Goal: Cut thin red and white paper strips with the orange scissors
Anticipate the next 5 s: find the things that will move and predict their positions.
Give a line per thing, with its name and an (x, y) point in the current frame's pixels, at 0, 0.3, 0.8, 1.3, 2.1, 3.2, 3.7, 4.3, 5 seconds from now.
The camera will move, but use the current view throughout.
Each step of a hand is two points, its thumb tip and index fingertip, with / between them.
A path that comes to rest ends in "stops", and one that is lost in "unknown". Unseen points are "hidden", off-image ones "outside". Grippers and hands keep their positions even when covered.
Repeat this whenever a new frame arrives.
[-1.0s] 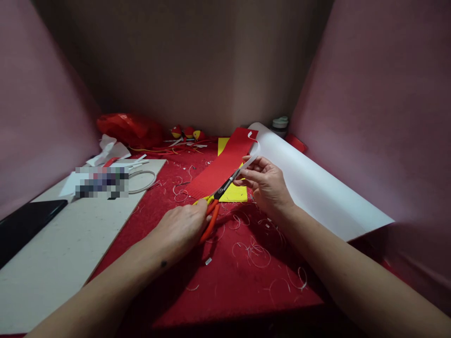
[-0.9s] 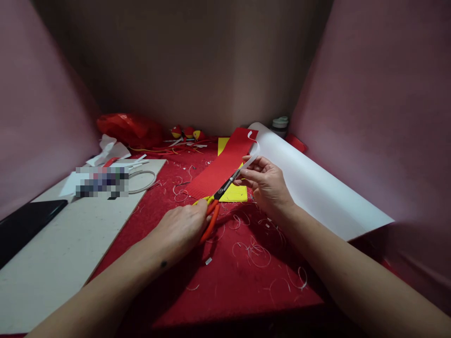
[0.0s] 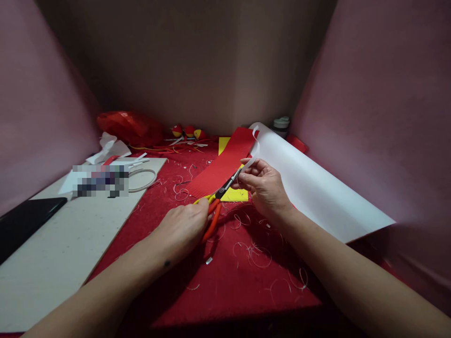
right hand: (240, 176)/(244, 163) (245, 169)/(249, 159) (241, 173)/(245, 161) (239, 176)/(243, 163) (244, 171)/(247, 161) (242, 175)/(248, 162) (239, 179)/(243, 164) (241, 175)/(244, 164) (241, 175)/(245, 163)

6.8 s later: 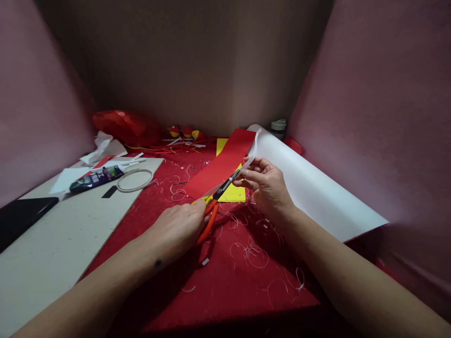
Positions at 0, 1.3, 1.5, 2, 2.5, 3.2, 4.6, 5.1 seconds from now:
orange and yellow scissors: (214, 198) (214, 199) (215, 199) (215, 199) (191, 168) (195, 174) (195, 178) (185, 169)
long thin white paper strip: (243, 168) (242, 170) (241, 170) (240, 171) (233, 177) (225, 185) (229, 180) (224, 181)
left hand: (210, 216)/(203, 218) (208, 219)/(203, 219) (210, 219)/(206, 218) (213, 219)/(209, 217) (205, 193)/(201, 189) (212, 203)/(206, 194) (200, 204)/(199, 198) (190, 193)/(188, 190)
right hand: (243, 171)/(247, 162) (238, 179)/(242, 165) (238, 179)/(242, 165) (237, 181)/(241, 168) (237, 176)/(244, 165) (249, 167)/(256, 163) stops

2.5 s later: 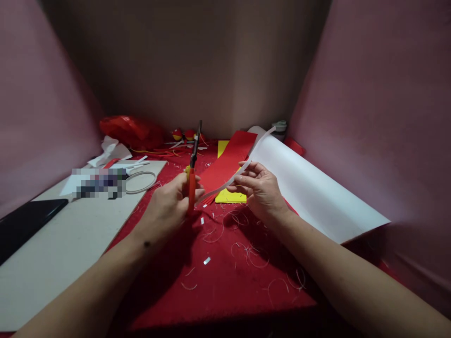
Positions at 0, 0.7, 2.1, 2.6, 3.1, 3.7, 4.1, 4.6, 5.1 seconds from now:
orange and yellow scissors: (192, 170) (195, 176) (195, 180) (185, 172) (220, 187) (221, 188) (220, 190) (218, 192) (217, 195)
long thin white paper strip: (233, 178) (224, 187) (228, 181) (224, 182) (233, 175) (235, 173) (232, 176) (230, 178) (228, 180)
left hand: (205, 195)/(201, 191) (212, 204)/(206, 195) (200, 206)/(199, 200) (190, 195)/(189, 192) (215, 207)/(210, 206) (219, 205)/(210, 204) (215, 204)/(208, 205) (210, 214)/(210, 203) (206, 215)/(206, 212)
right hand: (236, 178)/(243, 166) (249, 169)/(255, 165) (249, 165)/(255, 167) (247, 167)/(251, 167) (243, 167)/(248, 168) (243, 169)/(245, 169) (241, 171)/(243, 171) (240, 172)/(241, 172) (238, 173)/(240, 174)

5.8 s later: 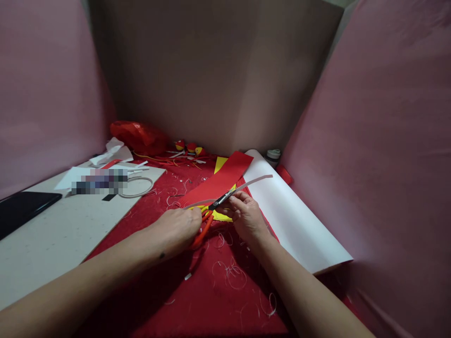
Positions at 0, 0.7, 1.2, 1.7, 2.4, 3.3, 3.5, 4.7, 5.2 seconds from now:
long thin white paper strip: (218, 200) (213, 203) (211, 198) (209, 200) (208, 200) (205, 200) (204, 200) (200, 200) (199, 200)

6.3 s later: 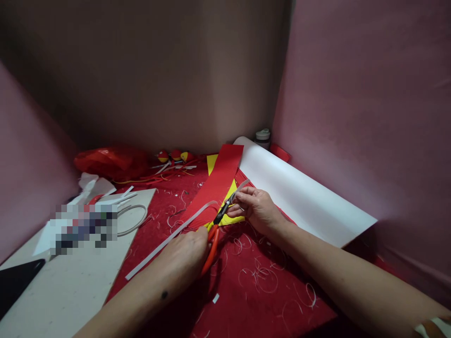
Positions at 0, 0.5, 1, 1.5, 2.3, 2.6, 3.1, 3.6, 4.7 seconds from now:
long thin white paper strip: (192, 217) (190, 217) (190, 216) (188, 218) (185, 213) stops

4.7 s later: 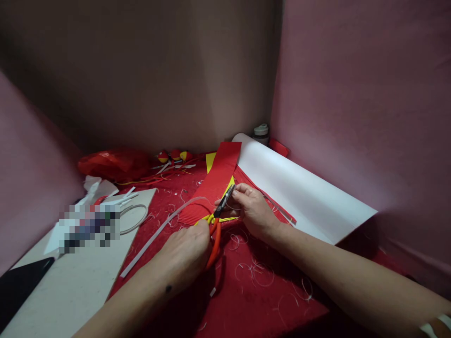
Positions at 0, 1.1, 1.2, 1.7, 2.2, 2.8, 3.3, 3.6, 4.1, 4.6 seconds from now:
orange and yellow scissors: (215, 217) (209, 206) (195, 197) (175, 203) (160, 201) (198, 211) (200, 216) (199, 217) (199, 220) (180, 198)
long thin white paper strip: (182, 207) (181, 209) (179, 212) (177, 209) (169, 200) (168, 191) (173, 192) stops
left hand: (217, 243)/(209, 242) (213, 229)/(210, 229) (208, 218)/(205, 219) (205, 203)/(202, 209) (195, 199)/(183, 199) (193, 234)/(189, 233) (190, 244)/(186, 237) (188, 242)/(183, 238) (185, 242)/(183, 239) (196, 221)/(193, 220)
right hand: (230, 193)/(233, 195) (229, 192)/(233, 197) (231, 190)/(235, 195) (231, 193)/(234, 195) (227, 195)/(228, 200) (229, 194)/(228, 198) (223, 203)/(220, 207) (224, 205)/(220, 210) (223, 208)/(220, 213) (224, 203)/(222, 208)

